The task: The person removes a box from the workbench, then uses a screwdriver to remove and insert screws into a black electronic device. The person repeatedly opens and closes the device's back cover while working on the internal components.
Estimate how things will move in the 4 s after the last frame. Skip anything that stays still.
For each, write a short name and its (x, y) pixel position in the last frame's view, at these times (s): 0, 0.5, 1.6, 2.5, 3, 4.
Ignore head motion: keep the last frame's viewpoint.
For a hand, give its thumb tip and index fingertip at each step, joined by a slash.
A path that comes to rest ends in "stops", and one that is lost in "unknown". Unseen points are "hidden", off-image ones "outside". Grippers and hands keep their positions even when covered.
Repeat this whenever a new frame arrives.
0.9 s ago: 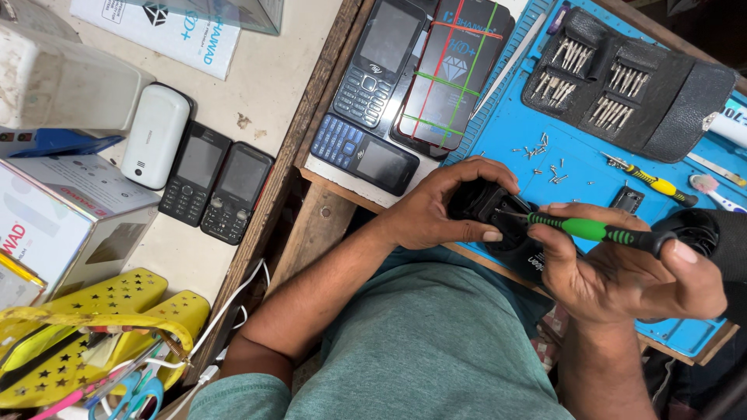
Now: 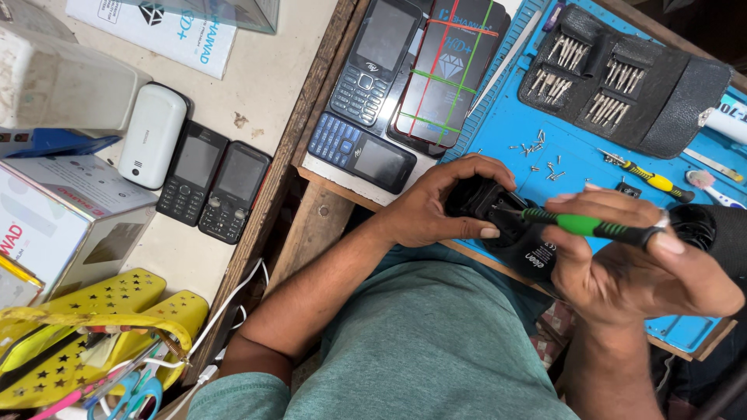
green and black screwdriver: (581, 225) (567, 227) (575, 220) (567, 224) (562, 216) (544, 212)
right hand: (548, 217)/(649, 233) (531, 234)/(663, 224) (549, 215)/(659, 232) (556, 219)/(646, 237) (538, 217)/(639, 235) (528, 217)/(620, 223)

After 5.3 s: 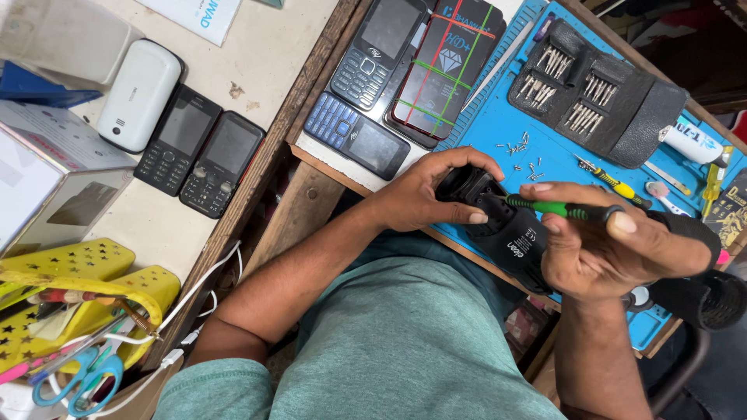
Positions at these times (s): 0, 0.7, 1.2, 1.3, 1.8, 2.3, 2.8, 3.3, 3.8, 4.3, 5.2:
green and black screwdriver: (553, 209) (572, 192) (573, 201) (564, 201) (562, 194) (551, 202) (558, 203) (562, 201) (592, 197) (512, 221) (614, 211)
black cylindrical speaker body: (507, 226) (515, 228) (517, 227) (514, 226) (512, 226) (512, 228) (510, 230) (509, 230) (509, 229) (494, 223) (523, 223)
right hand: (557, 208)/(626, 207) (545, 199)/(656, 185) (565, 205)/(626, 186) (550, 214)/(607, 182) (554, 204)/(620, 192) (564, 213)/(619, 193) (576, 206)/(635, 195) (559, 214)/(637, 199) (581, 202)/(672, 200) (500, 215)/(499, 198) (595, 196)/(599, 191)

